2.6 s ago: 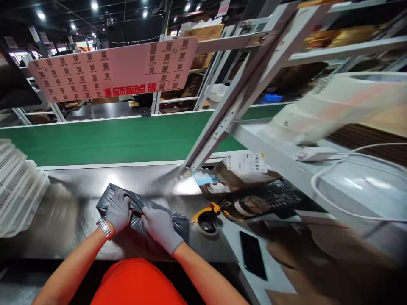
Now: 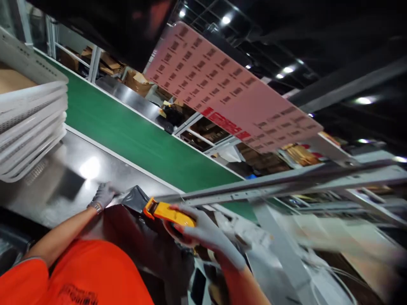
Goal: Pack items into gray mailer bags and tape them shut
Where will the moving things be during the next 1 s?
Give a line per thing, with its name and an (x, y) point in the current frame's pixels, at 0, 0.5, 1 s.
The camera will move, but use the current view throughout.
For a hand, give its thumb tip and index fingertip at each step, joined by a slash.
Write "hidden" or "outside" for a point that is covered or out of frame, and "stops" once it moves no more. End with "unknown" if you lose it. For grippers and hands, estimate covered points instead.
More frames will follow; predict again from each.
filled dark gray mailer bag: (130, 212) (138, 221) (143, 218)
yellow tape dispenser: (170, 218) (164, 212) (214, 273)
left hand: (114, 193)/(112, 187) outside/(198, 300) (162, 256)/(169, 251)
right hand: (174, 224)/(166, 208) (175, 229)/(164, 205) (236, 304)/(221, 268)

